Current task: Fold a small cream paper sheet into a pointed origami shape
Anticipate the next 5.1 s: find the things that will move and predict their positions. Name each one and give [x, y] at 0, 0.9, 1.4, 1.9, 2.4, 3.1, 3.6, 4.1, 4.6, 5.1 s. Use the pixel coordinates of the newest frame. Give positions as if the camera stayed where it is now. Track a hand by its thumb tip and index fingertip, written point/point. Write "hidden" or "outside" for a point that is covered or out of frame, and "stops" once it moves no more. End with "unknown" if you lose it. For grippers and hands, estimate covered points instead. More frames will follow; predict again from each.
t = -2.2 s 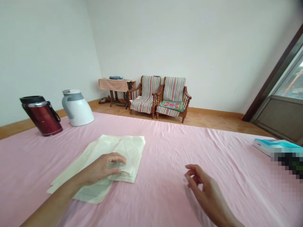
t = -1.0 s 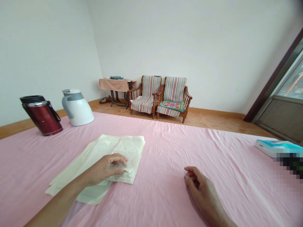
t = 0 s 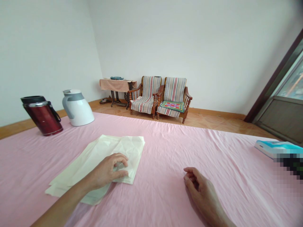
small cream paper sheet: [129, 154] [129, 154] [129, 154] [129, 154] [129, 156] [129, 156] [129, 156] [130, 155] [130, 153] [165, 184]
left hand: [129, 172]/[127, 170] [135, 148]/[139, 138] [138, 147]/[139, 136] [138, 147]/[140, 137] [141, 141]/[137, 141] [140, 139]/[138, 138] [141, 142]/[139, 139] unknown
right hand: [186, 176]/[184, 173] [185, 178]/[183, 174] [185, 177]/[183, 173] [185, 176]/[183, 173] [185, 176]/[183, 173] [185, 176]/[182, 173] [186, 176]/[182, 174] [186, 177]/[183, 174] [186, 176]/[183, 172] [183, 191]/[170, 178]

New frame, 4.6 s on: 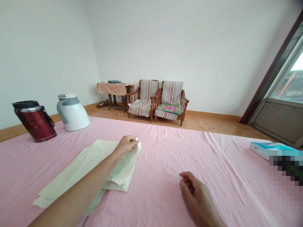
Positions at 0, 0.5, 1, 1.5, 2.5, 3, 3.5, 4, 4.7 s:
small cream paper sheet: [125, 159] [156, 190] [182, 173] [197, 172] [178, 182] [178, 185] [177, 172] stops
left hand: [141, 142]/[139, 140] [175, 168]/[175, 168] [169, 163]/[172, 163] [181, 175]/[180, 166] [173, 167]/[175, 174] [167, 185]/[170, 187] [164, 178]/[166, 176] [160, 176]/[167, 163] [161, 175]/[167, 176]
right hand: [182, 181]/[179, 177] [179, 197]/[166, 184] [199, 178]/[193, 174] [207, 188]/[193, 179] [192, 181]/[183, 174] [192, 189]/[183, 186] [187, 179]/[183, 175] [187, 173]/[190, 160] [188, 175]/[186, 169]

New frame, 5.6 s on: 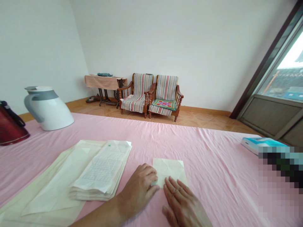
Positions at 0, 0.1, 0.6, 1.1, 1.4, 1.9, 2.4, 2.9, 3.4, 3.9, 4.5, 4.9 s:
small cream paper sheet: [169, 172] [169, 173] [169, 173] [169, 172] [172, 174] [170, 184] [169, 179] stops
left hand: [158, 186]/[160, 186] [158, 191]/[159, 186] [159, 189]/[160, 187] [156, 178]/[162, 182] [157, 180]/[161, 184] [159, 185]/[162, 192] [158, 188]/[158, 194] [152, 185]/[160, 169] [157, 184]/[164, 179] [156, 185]/[163, 186] stops
right hand: [165, 204]/[162, 186] [170, 203]/[168, 187] [183, 193]/[185, 185] [190, 188]/[178, 178] [188, 191]/[176, 184] [183, 195]/[174, 188] [178, 192]/[178, 201] [179, 183]/[178, 172] [178, 183]/[177, 170] [179, 180]/[180, 167] [180, 180]/[181, 169] [179, 180]/[176, 173]

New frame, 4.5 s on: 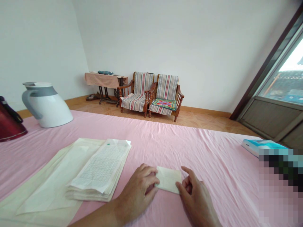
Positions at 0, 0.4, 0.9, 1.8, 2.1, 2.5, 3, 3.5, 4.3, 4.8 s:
small cream paper sheet: [169, 179] [168, 179] [168, 179] [168, 179] [168, 181] [169, 178] [168, 180] [169, 180] [169, 191] [171, 188]
left hand: [156, 187]/[162, 188] [156, 188]/[162, 188] [157, 188]/[162, 190] [157, 194]/[159, 192] [156, 194]/[158, 195] [157, 192]/[158, 196] [155, 185]/[158, 191] [158, 188]/[160, 184] [163, 198]/[160, 203] [169, 212]/[166, 212]
right hand: [180, 182]/[181, 170] [179, 182]/[176, 174] [181, 186]/[173, 179] [171, 202]/[172, 192] [178, 202]/[178, 194] [164, 202]/[161, 180] [176, 190]/[176, 177] [178, 190]/[179, 170] [184, 194]/[175, 192] [187, 191]/[181, 194]

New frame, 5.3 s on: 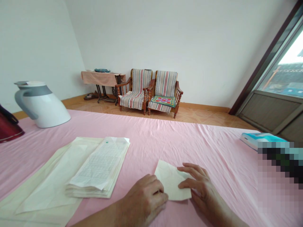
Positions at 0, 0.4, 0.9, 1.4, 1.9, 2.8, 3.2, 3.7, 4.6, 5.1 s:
left hand: [168, 204]/[169, 206] [169, 204]/[171, 207] [170, 208]/[170, 209] [169, 206]/[170, 208] [169, 206]/[175, 201] [170, 205]/[179, 203] [170, 206]/[177, 206] [169, 206]/[175, 207] [162, 190]/[167, 192] [163, 199]/[163, 204]
right hand: [188, 186]/[180, 190] [184, 186]/[182, 187] [182, 180]/[185, 188] [182, 180]/[183, 187] [183, 181]/[184, 187] [188, 178]/[183, 171] [177, 203]/[170, 195] [183, 199]/[182, 187] [178, 199]/[174, 187] [183, 194]/[171, 186]

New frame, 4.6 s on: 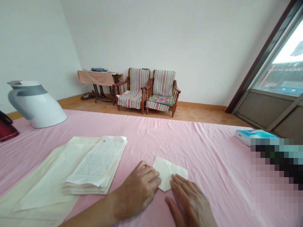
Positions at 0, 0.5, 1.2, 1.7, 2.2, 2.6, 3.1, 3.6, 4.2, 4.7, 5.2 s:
small cream paper sheet: [168, 173] [164, 177] [167, 176] [168, 176] [169, 177] [168, 176] stops
left hand: [158, 186]/[163, 187] [159, 193]/[159, 198] [158, 188]/[153, 190] [161, 183]/[157, 184] [161, 182]/[158, 183] [161, 182]/[158, 183] [160, 181]/[157, 181] [160, 178]/[157, 180] stops
right hand: [173, 194]/[169, 182] [177, 188]/[166, 182] [181, 203]/[168, 195] [184, 206]/[170, 198] [185, 207]/[172, 199] [187, 209]/[170, 198] [186, 210]/[170, 198] [184, 203]/[170, 198] [185, 205]/[171, 198] stops

